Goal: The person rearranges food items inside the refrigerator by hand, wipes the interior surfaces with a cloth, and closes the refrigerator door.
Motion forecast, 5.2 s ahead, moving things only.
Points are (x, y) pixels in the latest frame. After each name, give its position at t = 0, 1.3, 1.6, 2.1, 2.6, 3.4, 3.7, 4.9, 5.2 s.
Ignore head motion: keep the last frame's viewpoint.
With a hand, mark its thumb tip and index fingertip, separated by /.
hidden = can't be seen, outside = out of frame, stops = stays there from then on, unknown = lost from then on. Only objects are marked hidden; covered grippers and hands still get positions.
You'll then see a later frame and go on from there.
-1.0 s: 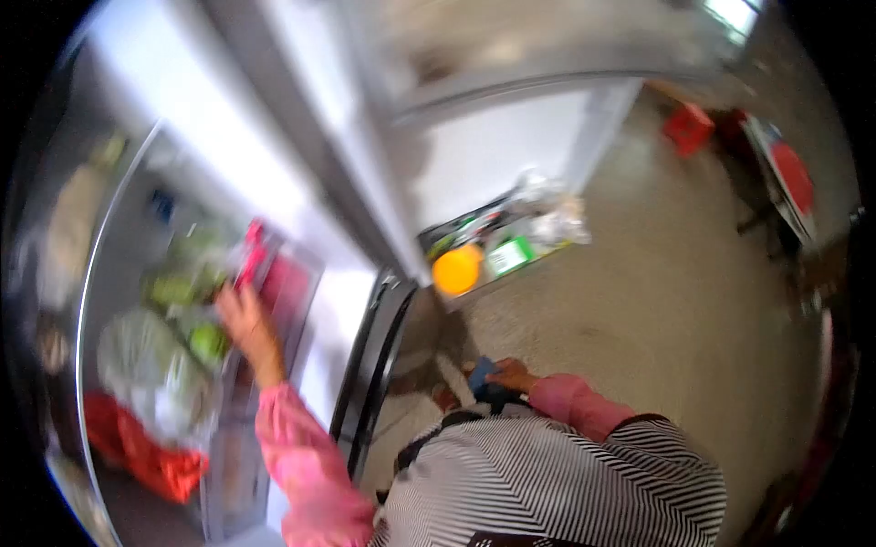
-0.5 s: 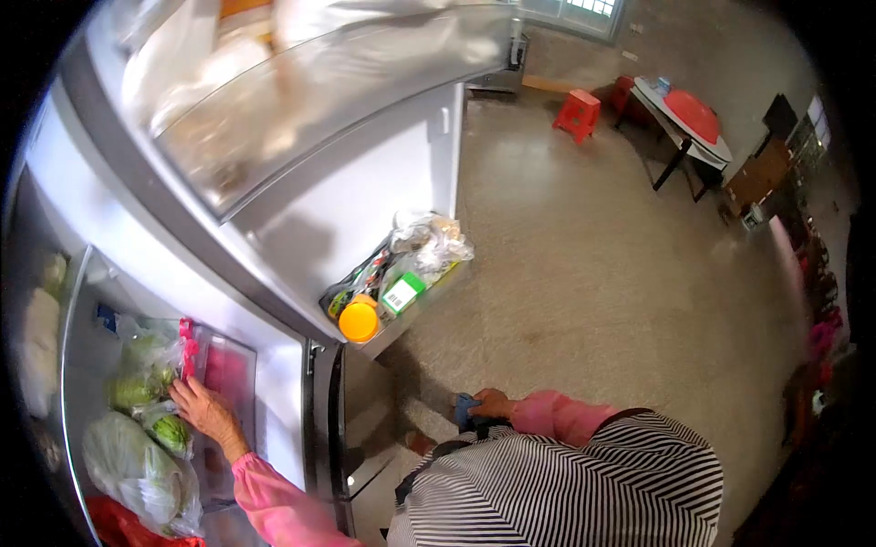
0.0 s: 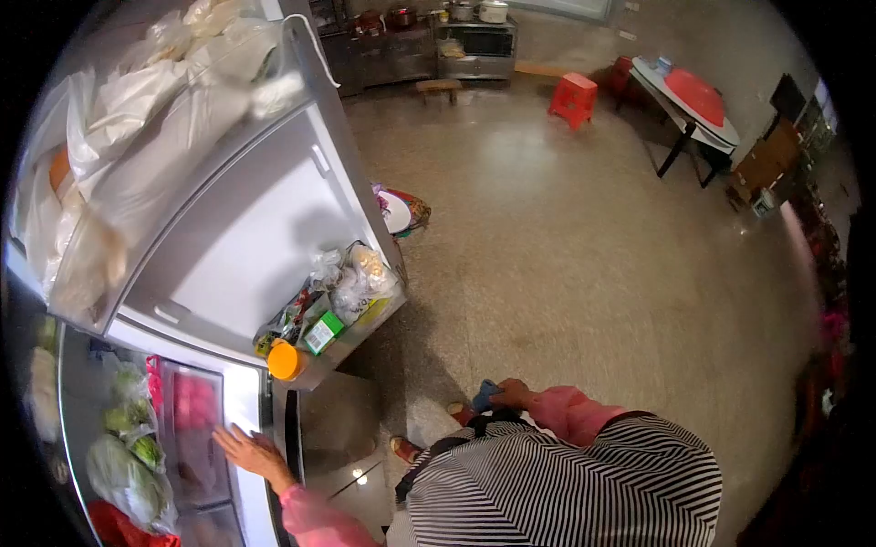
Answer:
blue cleaning cloth: (485, 397) (489, 395) (496, 386) hidden hidden (246, 468) (225, 496) (369, 461) (334, 437)
left hand: (247, 436)/(229, 424) (362, 470)/(351, 464) (373, 466)/(365, 457) (393, 488)/(384, 486) outside unknown
right hand: (489, 400)/(498, 399) (493, 402)/(501, 395) (501, 392)/(511, 386) (491, 390)/(500, 384) (485, 389)/(493, 384) (255, 468)/(244, 453) (241, 497)/(226, 493) (379, 462)/(369, 453) (342, 442)/(335, 426)

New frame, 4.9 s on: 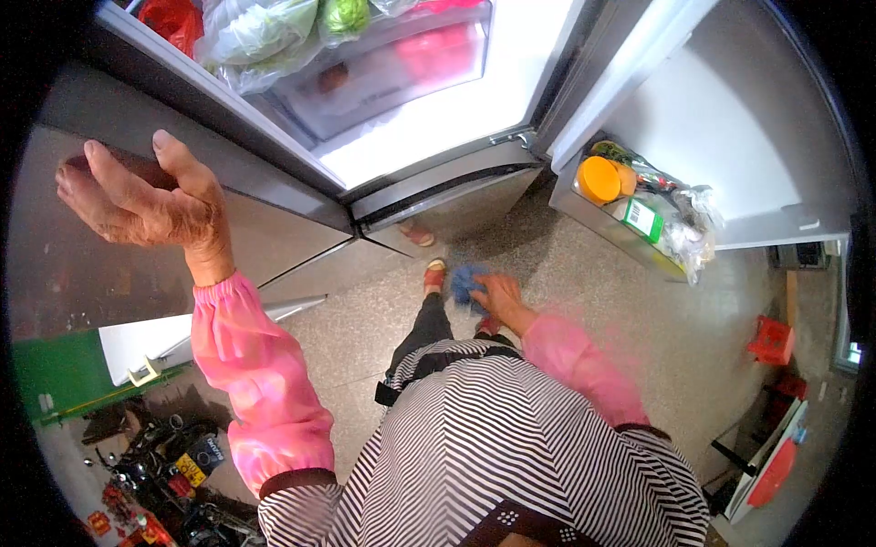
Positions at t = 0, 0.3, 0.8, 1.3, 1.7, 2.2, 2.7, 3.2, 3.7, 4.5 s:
blue cleaning cloth: (467, 284) (505, 251) (482, 116) (469, 93) (412, 132) (467, 109) (390, 132) (409, 135) (465, 115) (360, 153)
right hand: (473, 297)/(475, 280) (506, 265)/(515, 246) (489, 116)/(497, 93) (464, 111)/(467, 86) (427, 151)/(412, 136) (472, 110)/(480, 86) (387, 150)/(378, 124) (422, 147)/(405, 127) (467, 133)/(464, 106) (371, 162)/(357, 155)

